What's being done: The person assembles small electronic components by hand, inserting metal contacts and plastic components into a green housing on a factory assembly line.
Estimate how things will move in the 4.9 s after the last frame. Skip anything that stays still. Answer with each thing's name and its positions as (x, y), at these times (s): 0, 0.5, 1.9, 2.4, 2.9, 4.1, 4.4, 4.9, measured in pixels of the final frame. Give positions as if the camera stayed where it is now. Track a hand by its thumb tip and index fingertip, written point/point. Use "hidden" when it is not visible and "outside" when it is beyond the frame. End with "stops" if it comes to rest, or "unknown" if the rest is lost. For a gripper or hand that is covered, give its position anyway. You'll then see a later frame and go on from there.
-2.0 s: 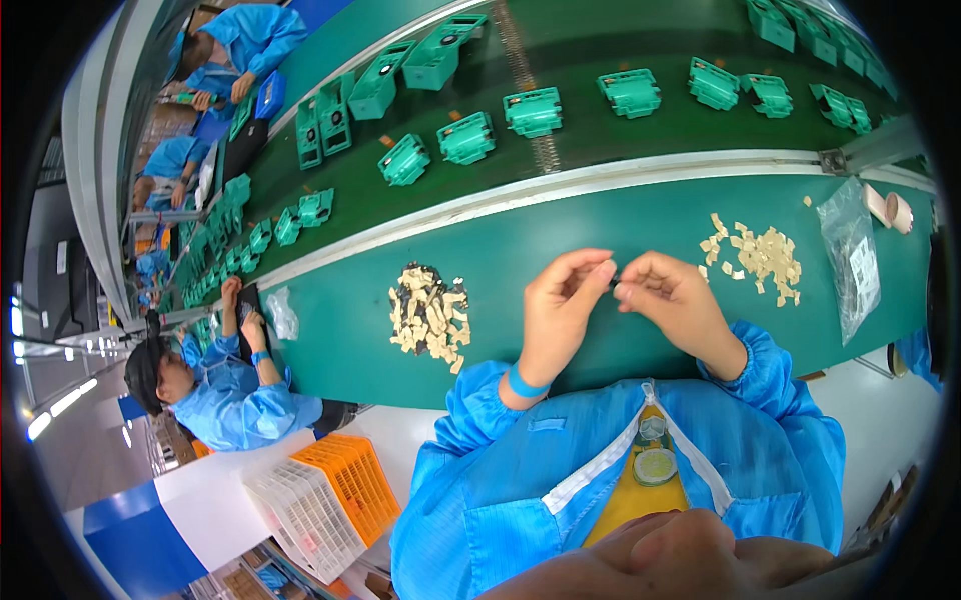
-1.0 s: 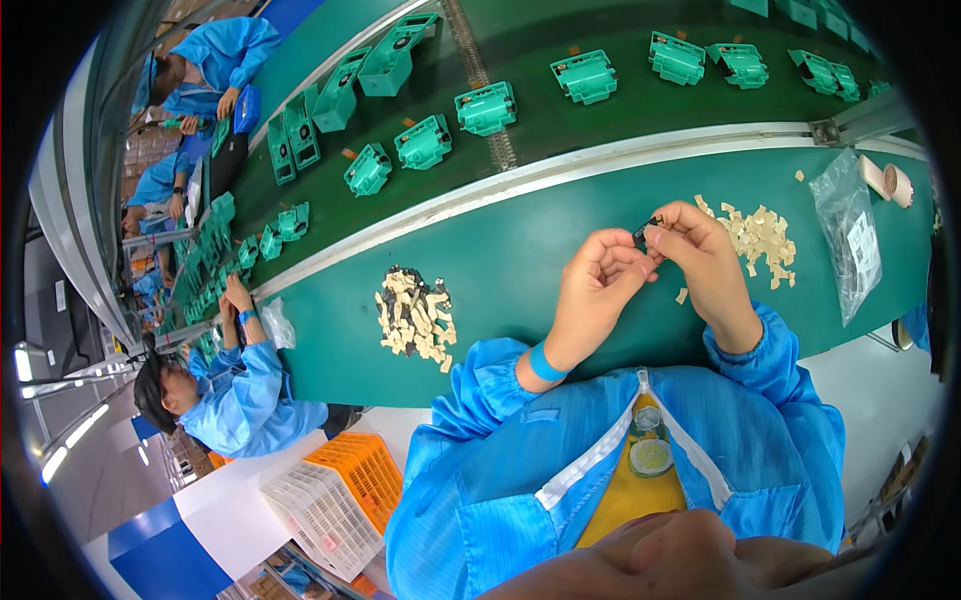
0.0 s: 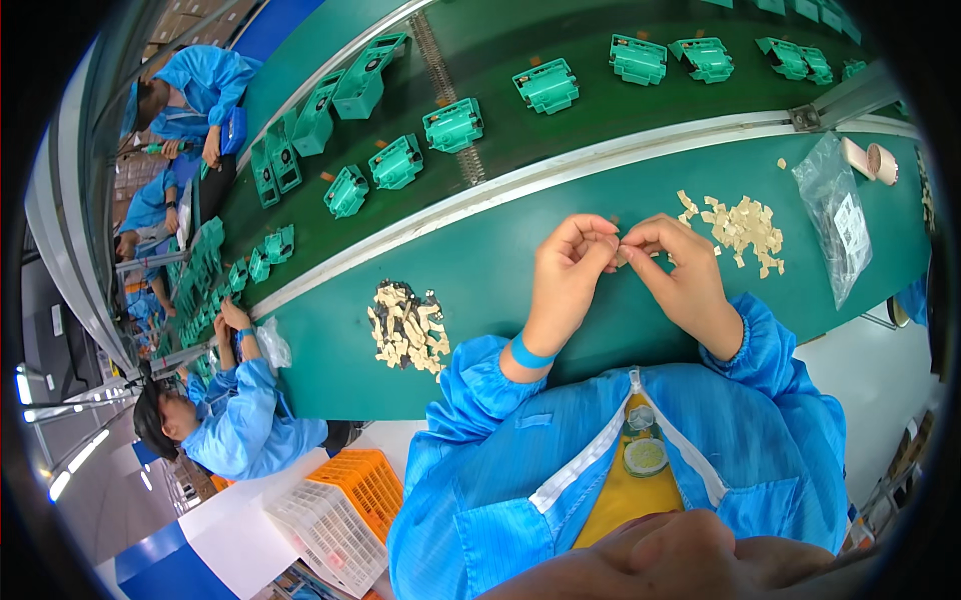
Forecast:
black flexible circuit strip: (620, 246) (635, 244) (678, 221) (711, 225) (717, 211) (713, 214) (706, 220) (706, 218)
left hand: (610, 240)/(609, 224) (603, 234)/(601, 224) (670, 236)/(673, 227) (692, 245)/(689, 236) (699, 237)/(695, 227) (706, 223)/(707, 219) (702, 229)/(702, 227) (698, 229)/(700, 224)
right hand: (630, 255)/(629, 241) (649, 231)/(646, 218) (684, 229)/(692, 213) (716, 226)/(725, 213) (719, 216)/(728, 205) (725, 215)/(726, 208) (721, 222)/(719, 216) (723, 228)/(720, 222)

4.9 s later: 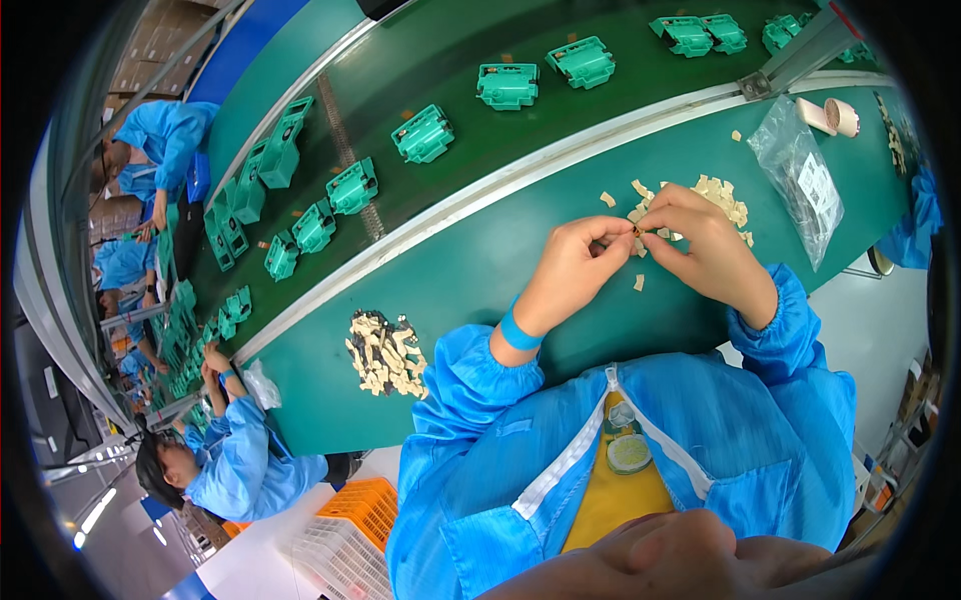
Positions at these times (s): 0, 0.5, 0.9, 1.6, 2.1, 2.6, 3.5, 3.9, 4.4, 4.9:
black flexible circuit strip: (635, 229) (643, 235) (647, 240) (626, 206) (646, 174) (639, 219) (601, 240) stops
green plastic housing: (508, 85) (508, 85) (508, 85) (508, 85) (508, 85) (524, 153) (551, 244) stops
left hand: (628, 242)/(633, 234) (635, 246)/(637, 236) (639, 249)/(641, 240) (617, 221)/(611, 217) (602, 191)/(590, 172) (561, 168)/(529, 131) (579, 272)/(563, 221) (575, 268)/(564, 224) (574, 262)/(564, 222) unknown
right hand: (654, 238)/(649, 232) (657, 240)/(656, 234) (663, 246)/(661, 236) (703, 175)/(708, 172) (651, 163)/(653, 174) (647, 213)/(648, 216) (601, 247)/(607, 244) stops

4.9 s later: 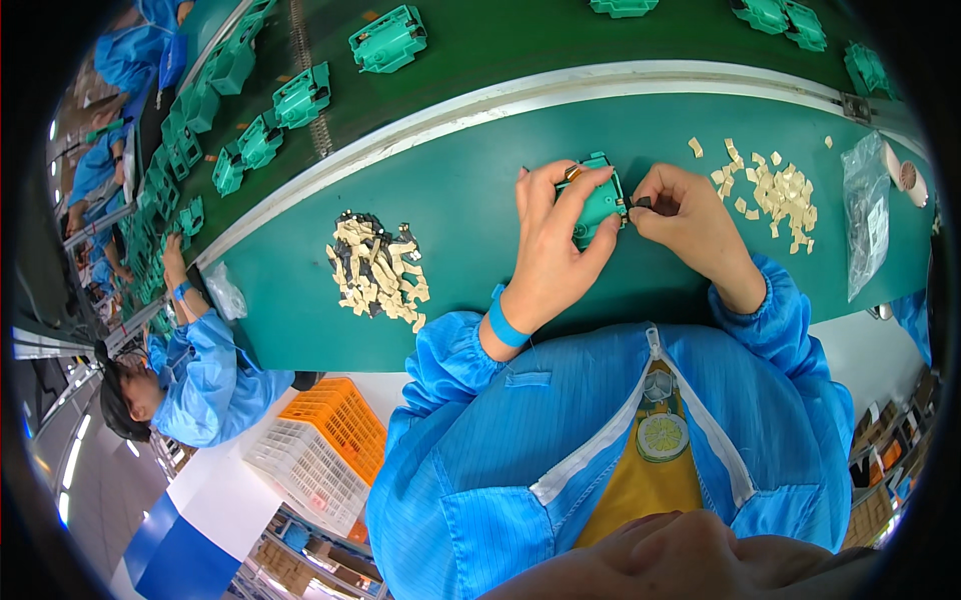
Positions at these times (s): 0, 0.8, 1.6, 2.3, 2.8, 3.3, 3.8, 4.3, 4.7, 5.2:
black flexible circuit strip: (638, 204) (635, 218) (599, 236) (591, 234) hidden hidden hidden hidden hidden hidden
green plastic housing: (596, 204) (602, 212) (591, 227) (585, 225) (503, 42) (423, 22) stops
black flexible circuit strip: hidden hidden hidden hidden hidden hidden hidden (419, 209) (579, 193) (582, 182)
right hand: (634, 216)/(644, 212) (637, 222)/(642, 220) (623, 250)/(630, 248) (615, 245)/(628, 235) (709, 146)/(700, 147) (687, 186)/(683, 187) (662, 206)/(661, 207) (643, 217)/(644, 215) (592, 209)/(590, 189) (595, 188)/(589, 189)

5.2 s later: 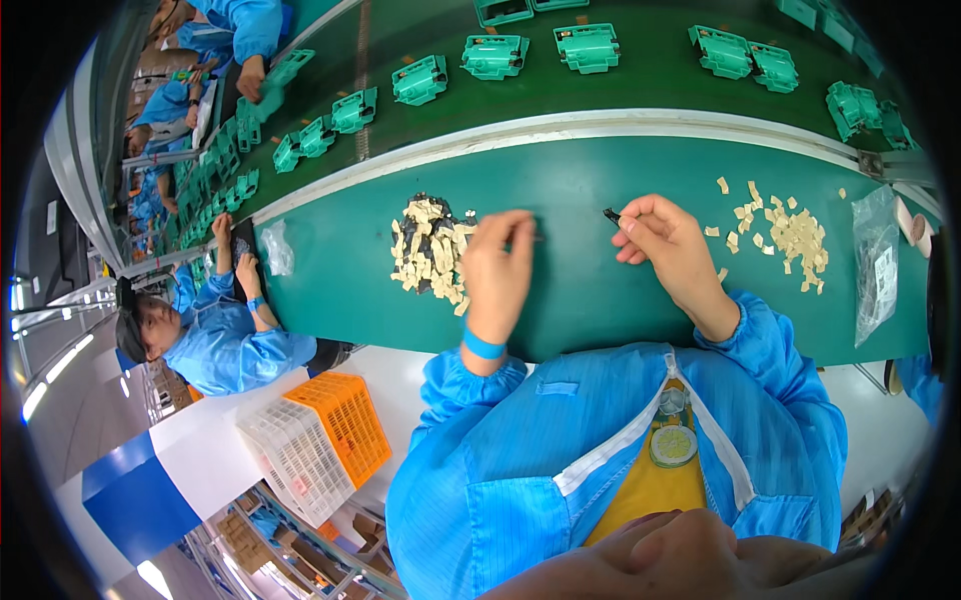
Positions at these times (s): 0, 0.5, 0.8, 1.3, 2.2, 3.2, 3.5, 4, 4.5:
black flexible circuit strip: (614, 217) (671, 228) (697, 220) (712, 210) (769, 198) (756, 232) (762, 234) (756, 198) (758, 209)
left hand: (528, 227)/(527, 219) (655, 234)/(653, 207) (683, 221)/(685, 208) (699, 223)/(703, 212) (757, 219)/(759, 203) (746, 240)/(753, 231) (749, 242)/(757, 231) (749, 213)/(744, 199) (739, 218)/(759, 209)
right hand: (624, 224)/(620, 225) (684, 227)/(680, 215) (710, 232)/(701, 222) (716, 222)/(710, 213) (774, 222)/(772, 205) (771, 244)/(772, 239) (798, 225)/(800, 228) (820, 211)/(825, 210) (762, 203)/(760, 228)

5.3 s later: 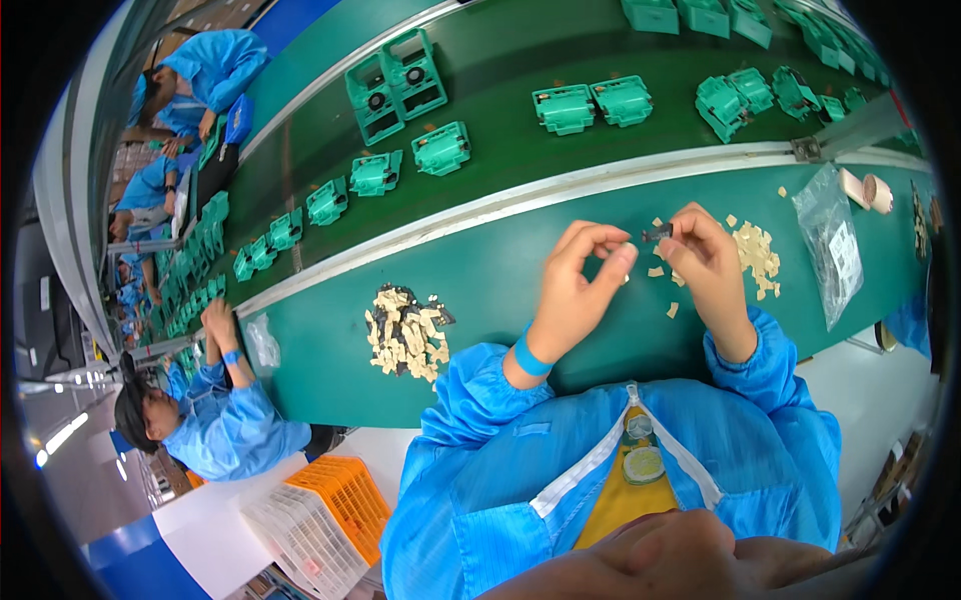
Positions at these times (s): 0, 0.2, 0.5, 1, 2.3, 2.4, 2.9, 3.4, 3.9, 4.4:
black flexible circuit strip: (656, 234) (651, 246) (641, 240) (634, 246) (778, 158) (781, 163) (761, 108) hidden hidden hidden
green plastic housing: (719, 106) (719, 106) (719, 106) (719, 106) (719, 106) (719, 106) (719, 106) (667, 168) (656, 196) (626, 279)
left hand: (628, 255)/(622, 241) (634, 254)/(628, 251) (626, 250)/(618, 251) (614, 257)/(612, 248) (591, 234)/(584, 217) (593, 235)/(587, 218) unknown
right hand: (662, 245)/(666, 245) (654, 256)/(665, 249) (653, 251)/(660, 235) (649, 250)/(656, 250) (789, 154)/(788, 166) (790, 157)/(789, 169) (757, 134)/(767, 123) (678, 186)/(646, 148) (688, 311)/(695, 289) (706, 281)/(722, 276)

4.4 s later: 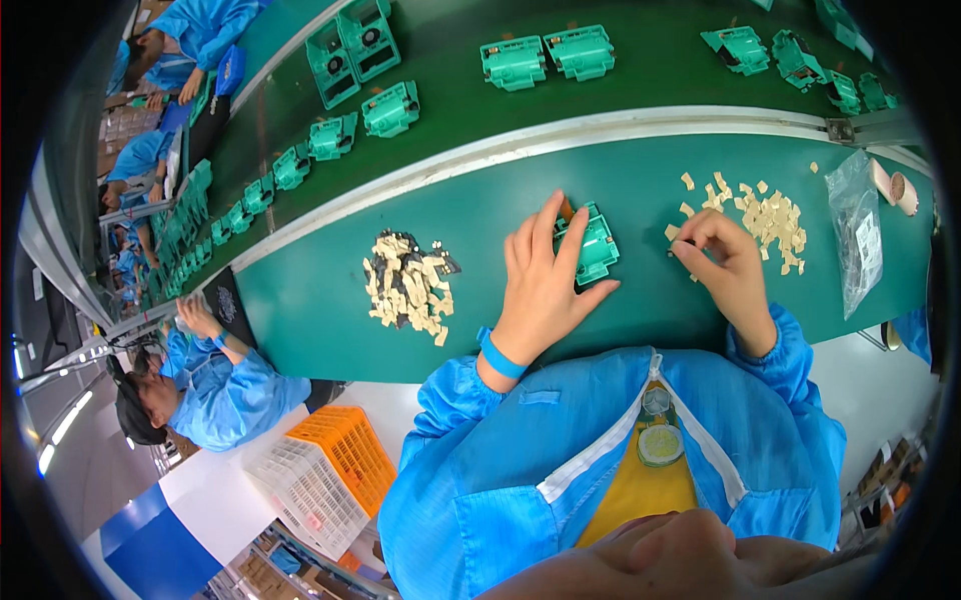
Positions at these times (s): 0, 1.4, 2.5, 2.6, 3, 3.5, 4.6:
black flexible circuit strip: hidden (623, 243) (616, 243) (614, 243) (612, 242) (610, 241) (589, 254)
left hand: (602, 276)/(586, 211) (595, 270)/(596, 219) (587, 258)/(587, 218) (587, 257)/(586, 218) (585, 256)/(585, 216) (585, 254)/(584, 216) (588, 278)/(573, 217)
right hand: (675, 253)/(694, 250) (619, 254)/(635, 250) (611, 248)/(625, 248) (611, 248)/(625, 247) (609, 248)/(621, 246) (606, 247)/(620, 247) (603, 257)/(615, 258)

